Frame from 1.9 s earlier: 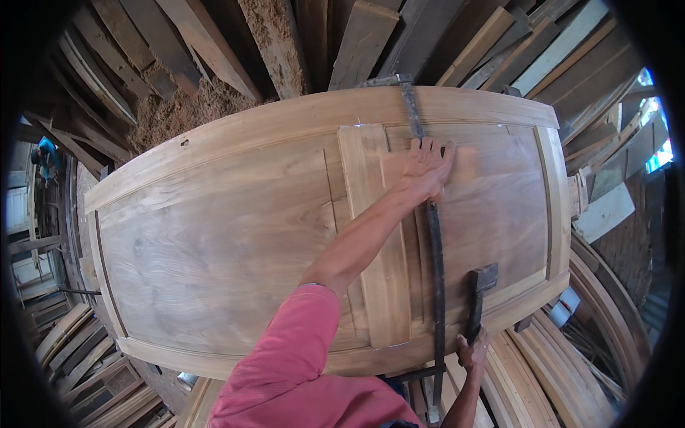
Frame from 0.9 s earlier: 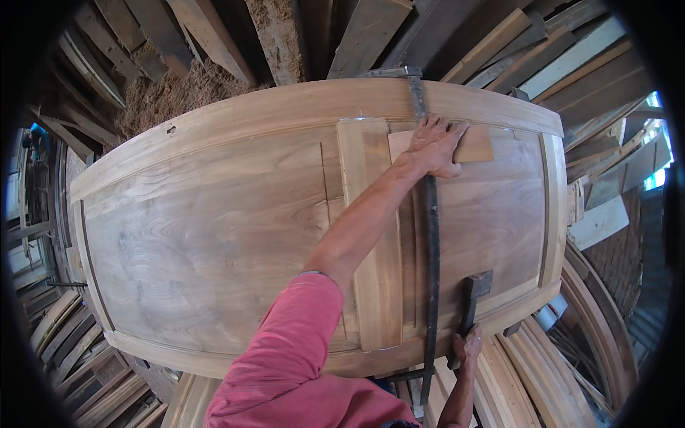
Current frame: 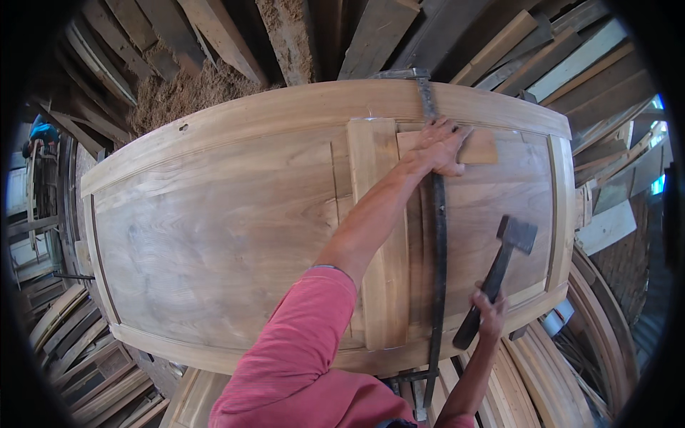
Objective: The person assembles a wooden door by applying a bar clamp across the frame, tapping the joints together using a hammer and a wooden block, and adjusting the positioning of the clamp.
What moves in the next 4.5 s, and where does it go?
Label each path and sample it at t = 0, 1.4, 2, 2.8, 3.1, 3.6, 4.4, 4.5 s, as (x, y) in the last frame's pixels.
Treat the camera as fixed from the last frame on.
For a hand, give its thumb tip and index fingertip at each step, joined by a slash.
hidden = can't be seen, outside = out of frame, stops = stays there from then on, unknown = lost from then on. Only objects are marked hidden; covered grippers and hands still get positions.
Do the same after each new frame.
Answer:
long wooden block: (447, 147) (448, 146) (449, 145) (372, 129) (266, 213) (252, 226) stops
square-headed hammer: (497, 272) (502, 257) (509, 212) (481, 266) stops
long metal bar clamp: (440, 230) (440, 230) (440, 230) (440, 230) (440, 230) (441, 320) (442, 333) (440, 327)
left hand: (458, 168)/(466, 126) (457, 167)/(465, 126) (457, 166)/(464, 124) (387, 166)/(370, 114) (288, 230)/(267, 199) (361, 376)/(363, 369) (377, 361)/(378, 348) (375, 359)/(376, 347)
right hand: (479, 293)/(483, 286) (494, 264)/(495, 261) (503, 230)/(506, 221) (464, 336)/(468, 332) (392, 400)/(401, 389) (382, 378)/(391, 374) stops

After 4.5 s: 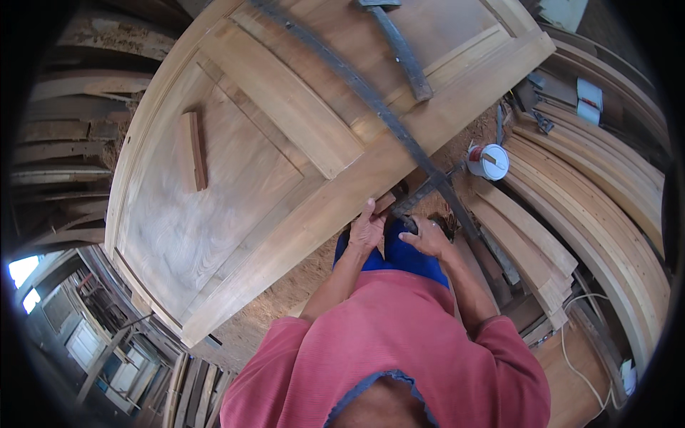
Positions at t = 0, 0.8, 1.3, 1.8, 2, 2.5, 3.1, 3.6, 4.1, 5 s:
long metal bar clamp: (379, 107) (374, 103) (372, 102) (369, 103) (370, 100) (371, 100) (373, 104) (349, 79) (333, 59) (353, 82)
left hand: (370, 201)/(369, 191) (370, 201)/(371, 192) (370, 201)/(370, 192) (368, 201)/(370, 193) (369, 202)/(372, 192) (372, 204)/(370, 192) (380, 209)/(383, 193) (382, 210)/(386, 198) (378, 223)/(380, 221) (315, 98)/(285, 81)
right hand: (404, 232)/(413, 223) (403, 233)/(406, 238) (400, 236)/(401, 241) (400, 232)/(408, 223) (398, 231)/(410, 223) (398, 230)/(411, 224) (400, 231)/(410, 228) (399, 233)/(410, 227) (407, 231)/(419, 224) (404, 236)/(417, 225)

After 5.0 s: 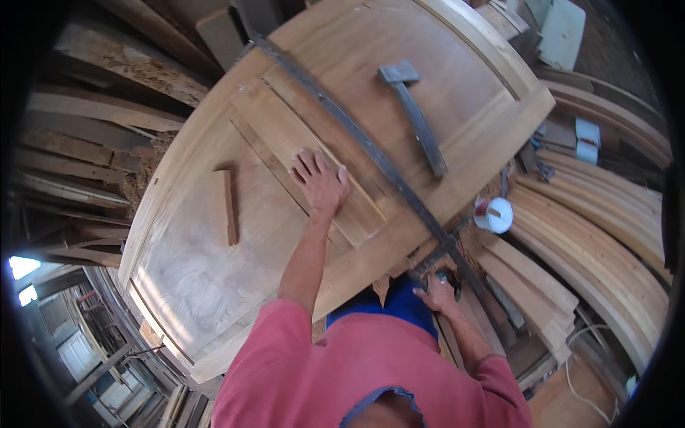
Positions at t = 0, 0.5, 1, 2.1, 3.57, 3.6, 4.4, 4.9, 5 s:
long metal bar clamp: (377, 156) (376, 157) (383, 168) (364, 153) (389, 170) (390, 170) (379, 159) stops
left hand: (341, 168)/(314, 150) (340, 167)/(312, 147) (337, 168)/(312, 147) (334, 168)/(308, 149) (321, 204)/(292, 194) (321, 211)/(291, 200) (350, 203)/(318, 196) stops
right hand: (416, 293)/(428, 282) (414, 294)/(422, 287) (420, 292)/(426, 286) (416, 302)/(419, 290) (422, 293)/(431, 281) (422, 292)/(431, 281) (428, 211)/(431, 195) (407, 140)/(424, 123) (405, 141)/(420, 125)

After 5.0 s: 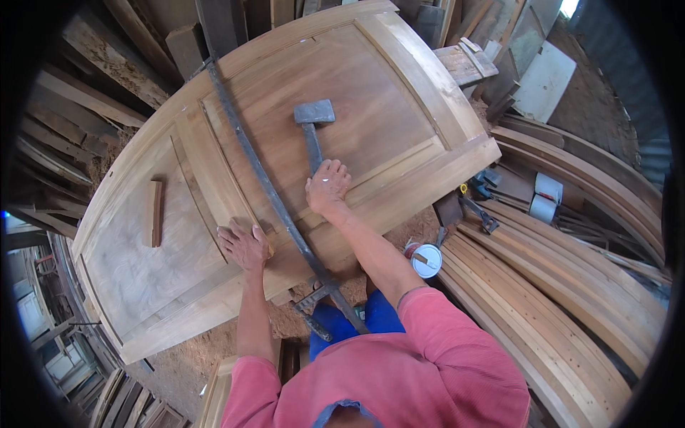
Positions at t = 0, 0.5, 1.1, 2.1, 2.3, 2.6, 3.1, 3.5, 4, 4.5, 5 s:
square-headed hammer: (315, 150) (317, 147) (328, 148) (465, 50) (472, 29) (440, 43) (459, 26) (433, 23) (425, 21) (439, 35) (440, 43)
left hand: (255, 228)/(229, 221) (260, 224)/(233, 218) (259, 228)/(231, 222) (348, 101)/(318, 96) stops
right hand: (310, 179)/(329, 165) (315, 178)/(331, 164) (329, 175)/(342, 161) (458, 48)/(458, 51) (465, 23)/(464, 25) (436, 40)/(436, 41) (449, 20)/(450, 24) (427, 21)/(428, 23) (421, 22)/(421, 24) (433, 36)/(431, 37) (439, 42)/(432, 39)

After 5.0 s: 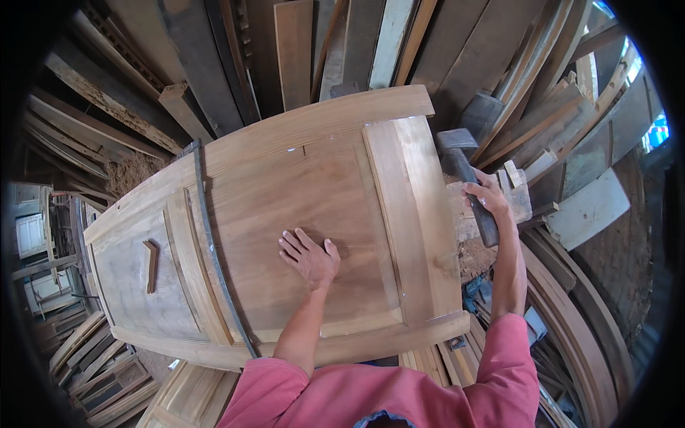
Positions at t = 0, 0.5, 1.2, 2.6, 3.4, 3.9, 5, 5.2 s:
square-headed hammer: (471, 182) (461, 178) (394, 298) (339, 305) (338, 310) (325, 311) (214, 360) (207, 351)
left hand: (327, 242)/(295, 230) (330, 243)/(298, 230) (318, 248)/(291, 229) (238, 339)/(221, 329) (242, 342)/(222, 330) (238, 349)/(221, 333) (229, 369)/(227, 360) (222, 380)/(223, 376)
right hand: (468, 184)/(464, 170) (457, 178)/(455, 176) (398, 291)/(397, 287) (343, 297)/(367, 285) (342, 299)/(366, 289) (329, 302)/(347, 292) (230, 352)/(236, 349) (219, 343)/(226, 340)

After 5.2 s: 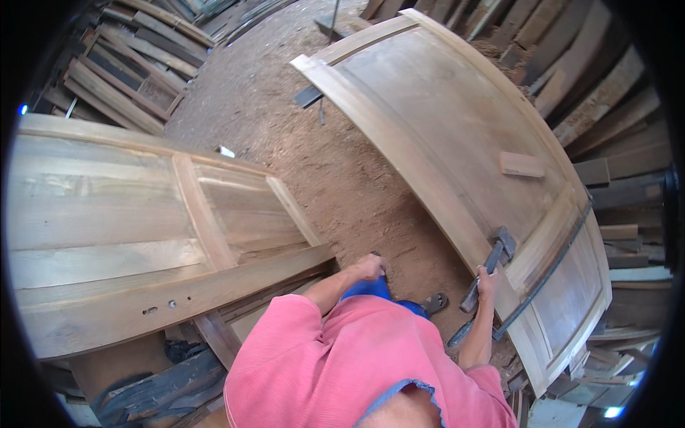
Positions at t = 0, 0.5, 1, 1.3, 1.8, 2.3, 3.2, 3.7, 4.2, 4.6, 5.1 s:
small light wood offcut: hidden hidden hidden hidden hidden hidden hidden hidden hidden (464, 355) (487, 389)
left hand: (382, 274)/(384, 270) (333, 251)/(329, 260) (365, 233)/(360, 236) (409, 235)/(404, 237) (481, 262)/(477, 264) (535, 320)/(548, 315) (544, 316)/(556, 307) (545, 320)/(558, 304) (545, 321)/(558, 305) (543, 316)/(556, 306) (539, 316)/(552, 307)
right hand: (480, 267)/(482, 270) (471, 264)/(478, 271) (454, 292)/(455, 292) (451, 310)/(449, 309) (405, 350)/(401, 349) (456, 368)/(452, 366) (474, 349)/(474, 349) (473, 340)/(473, 340) (469, 340)/(469, 339) (463, 357)/(463, 355) (486, 393)/(487, 388)

